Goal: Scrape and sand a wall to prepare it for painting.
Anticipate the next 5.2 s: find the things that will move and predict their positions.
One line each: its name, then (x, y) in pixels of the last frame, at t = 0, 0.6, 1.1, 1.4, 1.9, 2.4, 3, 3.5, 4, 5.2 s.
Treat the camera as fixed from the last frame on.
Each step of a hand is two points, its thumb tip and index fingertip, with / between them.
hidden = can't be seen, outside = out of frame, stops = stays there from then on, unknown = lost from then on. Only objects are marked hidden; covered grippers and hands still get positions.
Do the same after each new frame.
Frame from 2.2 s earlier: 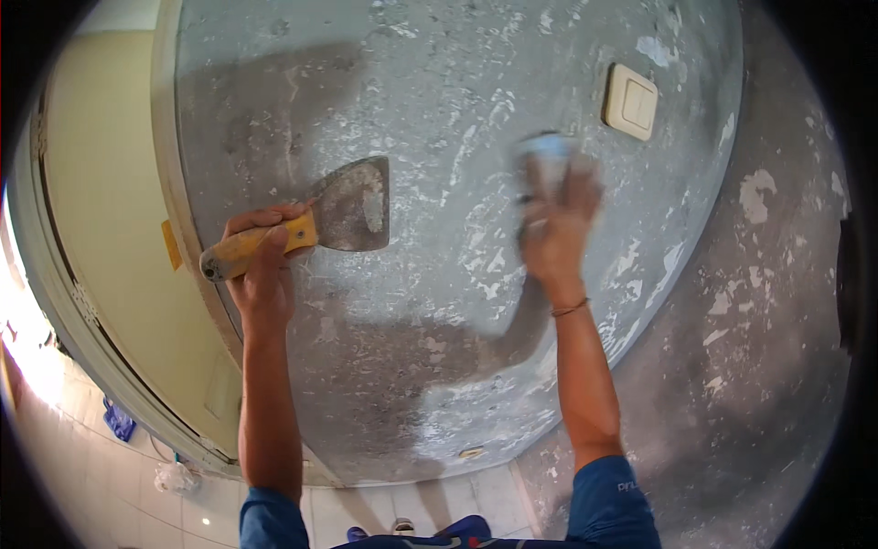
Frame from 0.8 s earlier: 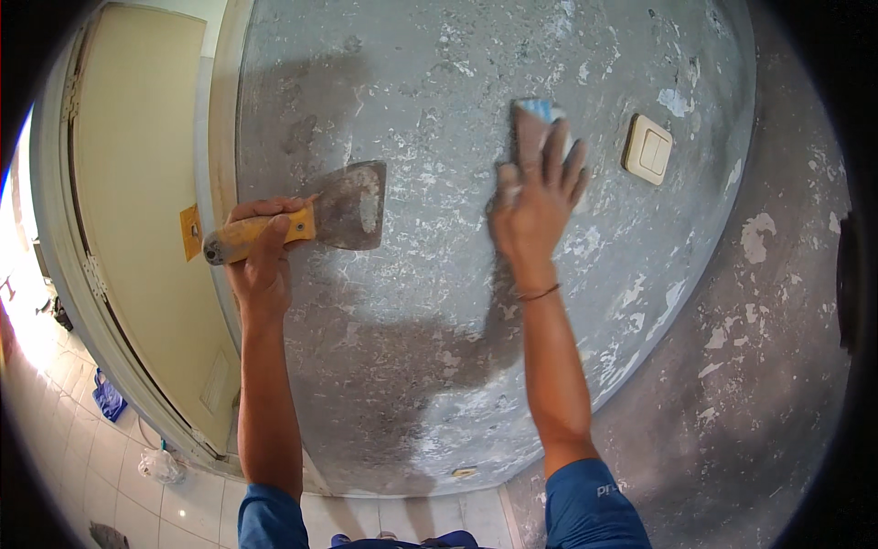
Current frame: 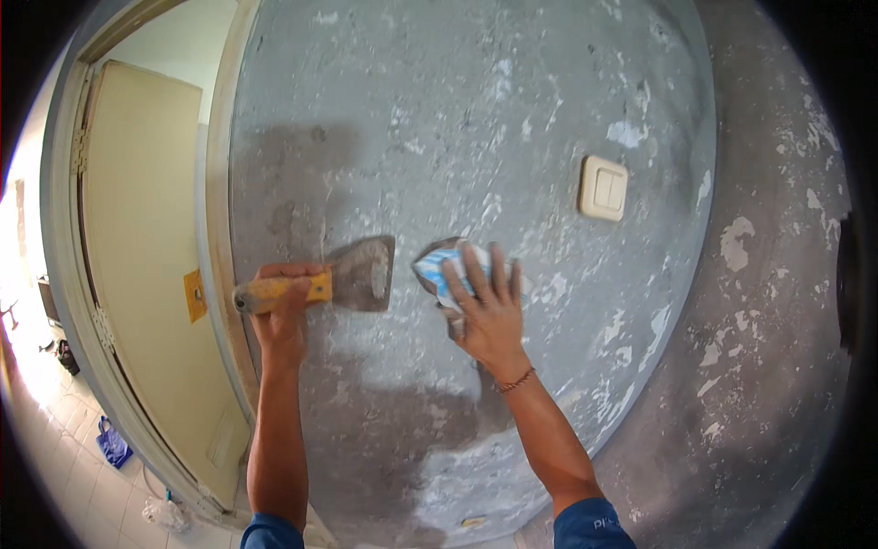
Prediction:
paint scraper with yellow handle: (324, 285) (360, 274) (350, 275) (327, 283) (399, 296) (452, 298) (479, 289) (505, 288) (533, 269) (586, 273)
blue and white sandpaper sheet: (458, 272) (536, 230) (507, 304) (468, 286) (540, 286) (668, 279) (562, 301) (654, 265) (620, 253) (603, 302)
left hand: (302, 284)/(296, 274) (342, 273)/(335, 262) (327, 271)/(321, 259) (302, 282)/(297, 272) (382, 298)/(375, 286) (435, 300)/(433, 289) (470, 287)/(464, 273) (501, 285)/(499, 273) (540, 260)/(534, 248) (589, 262)/(576, 248)
right hand: (459, 291)/(465, 249) (500, 262)/(522, 226) (485, 310)/(508, 275) (465, 302)/(483, 264) (543, 306)/(559, 271) (639, 298)/(648, 276) (581, 310)/(600, 281) (637, 288)/(642, 264) (602, 285)/(618, 259) (590, 318)/(617, 292)

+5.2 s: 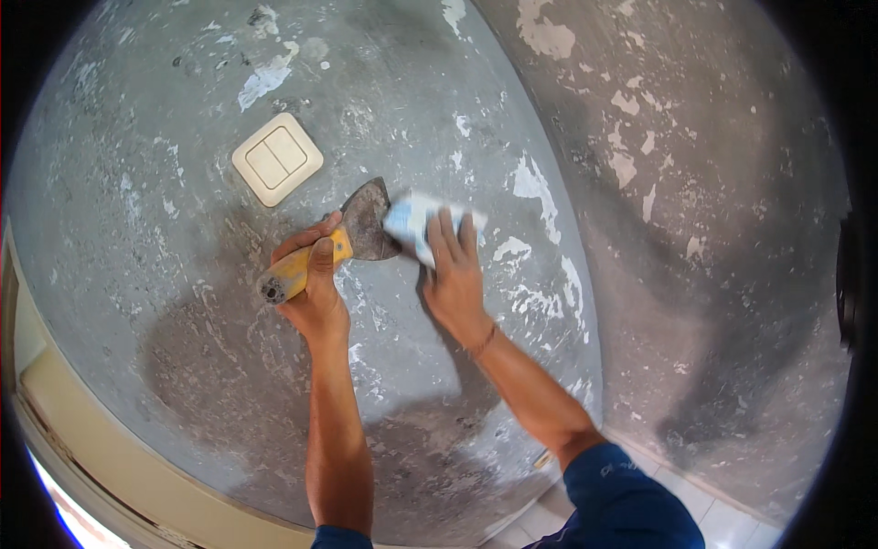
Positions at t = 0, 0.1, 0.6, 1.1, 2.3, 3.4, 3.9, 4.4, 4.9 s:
paint scraper with yellow handle: (338, 246) (350, 238) (345, 240) (372, 230) (410, 191) (450, 175) (450, 176) (455, 308) (509, 481)
blue and white sandpaper sheet: (429, 225) (446, 140) (436, 179) (444, 173) (484, 189) (529, 184) (522, 176) (545, 315) (553, 433)
left hand: (323, 238)/(308, 233) (328, 231)/(313, 225) (331, 235)/(321, 227) (352, 226)/(342, 218) (398, 185)/(385, 178) (439, 164)/(428, 159) (440, 167)/(428, 164) (449, 321)/(434, 316) (536, 475)/(531, 460)
right hand: (434, 250)/(432, 204) (440, 195)/(443, 146) (442, 222)/(446, 174) (448, 205)/(448, 156) (493, 212)/(491, 165) (533, 207)/(533, 167) (527, 200)/(525, 158) (549, 334)/(543, 316) (562, 443)/(553, 433)

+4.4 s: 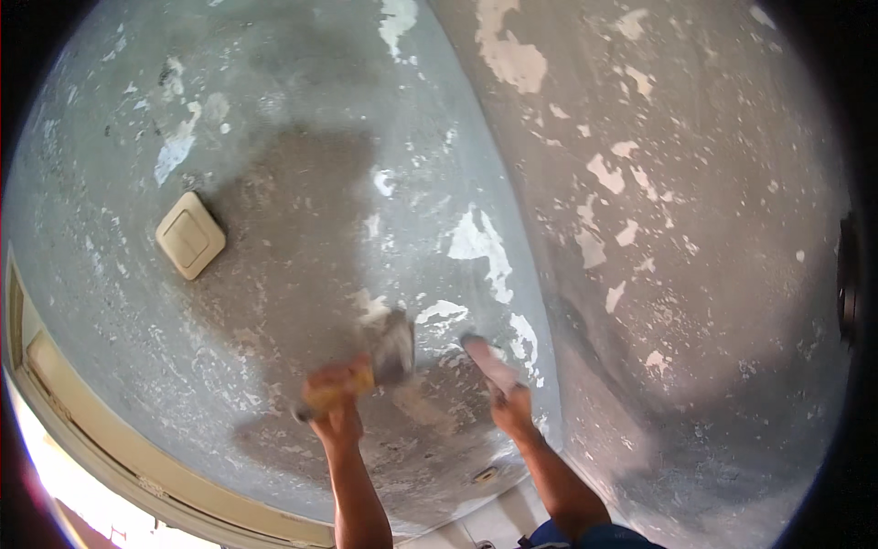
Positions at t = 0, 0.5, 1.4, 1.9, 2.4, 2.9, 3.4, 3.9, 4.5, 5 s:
paint scraper with yellow handle: (362, 373) (402, 514) outside outside outside outside outside outside (319, 465) (283, 439)
blue and white sandpaper sheet: (492, 365) (457, 485) outside outside outside outside outside outside (241, 491) (241, 454)
left hand: (350, 388)/(343, 376) (427, 517)/(424, 505) outside outside outside outside outside outside (262, 500)/(224, 485) (263, 443)/(228, 440)
right hand: (492, 384)/(489, 366) (468, 493)/(464, 481) outside outside outside outside outside outside/(393, 539) (348, 480)/(299, 464) (303, 447)/(269, 433)

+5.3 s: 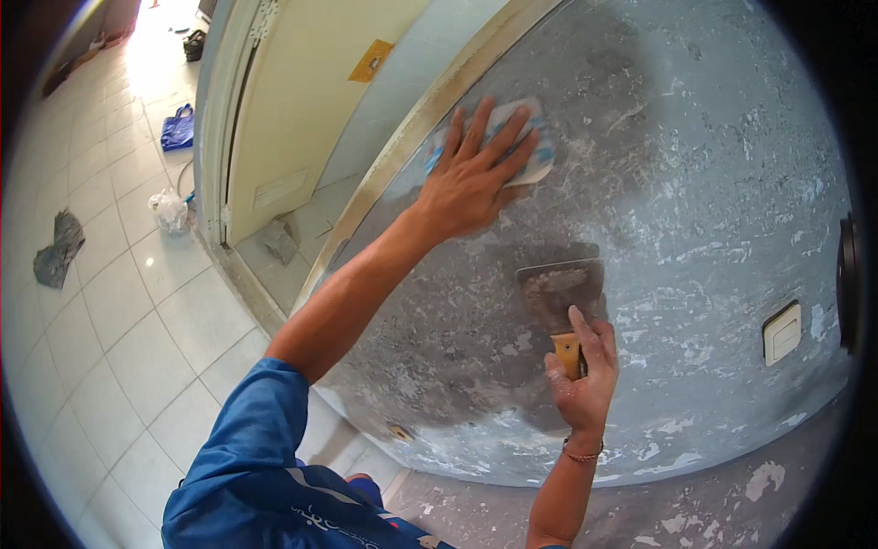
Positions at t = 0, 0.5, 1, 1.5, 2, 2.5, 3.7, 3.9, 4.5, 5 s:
paint scraper with yellow handle: (565, 324) (544, 323) (557, 315) (548, 297) (523, 272) (527, 294) (577, 283) (573, 280) (600, 222) (594, 239)
blue and white sandpaper sheet: (494, 145) (472, 150) (426, 185) (441, 126) (477, 115) (411, 207) (448, 201) (444, 192) (447, 224) (434, 212)
left hand: (511, 201)/(526, 145) (505, 201)/(501, 146) (469, 213)/(447, 165) (473, 168)/(470, 123) (483, 154)/(500, 120) (435, 239)/(436, 196) (506, 215)/(467, 167) (498, 214)/(448, 164) (492, 260)/(471, 193) (470, 234)/(470, 192)
right hand: (551, 361)/(570, 311) (535, 346)/(565, 295) (549, 344)/(562, 285) (540, 334)/(556, 271) (516, 308)/(531, 246) (521, 324)/(531, 270) (586, 313)/(580, 267) (608, 307)/(574, 250) (634, 252)/(630, 216) (620, 258)/(641, 216)

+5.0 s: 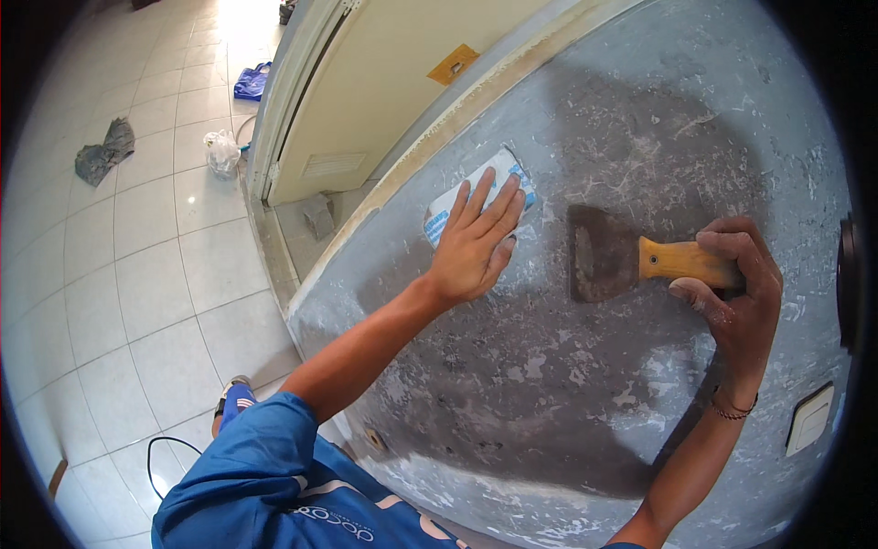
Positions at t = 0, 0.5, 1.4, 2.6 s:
blue and white sandpaper sheet: (479, 199) (486, 213) (517, 150) (481, 188)
left hand: (511, 234)/(522, 188) (508, 252)/(534, 219) (538, 193)/(561, 154) (503, 221)/(518, 185)
right hand: (673, 288)/(703, 241) (666, 286)/(699, 242) (661, 292)/(689, 251) (655, 292)/(685, 250)

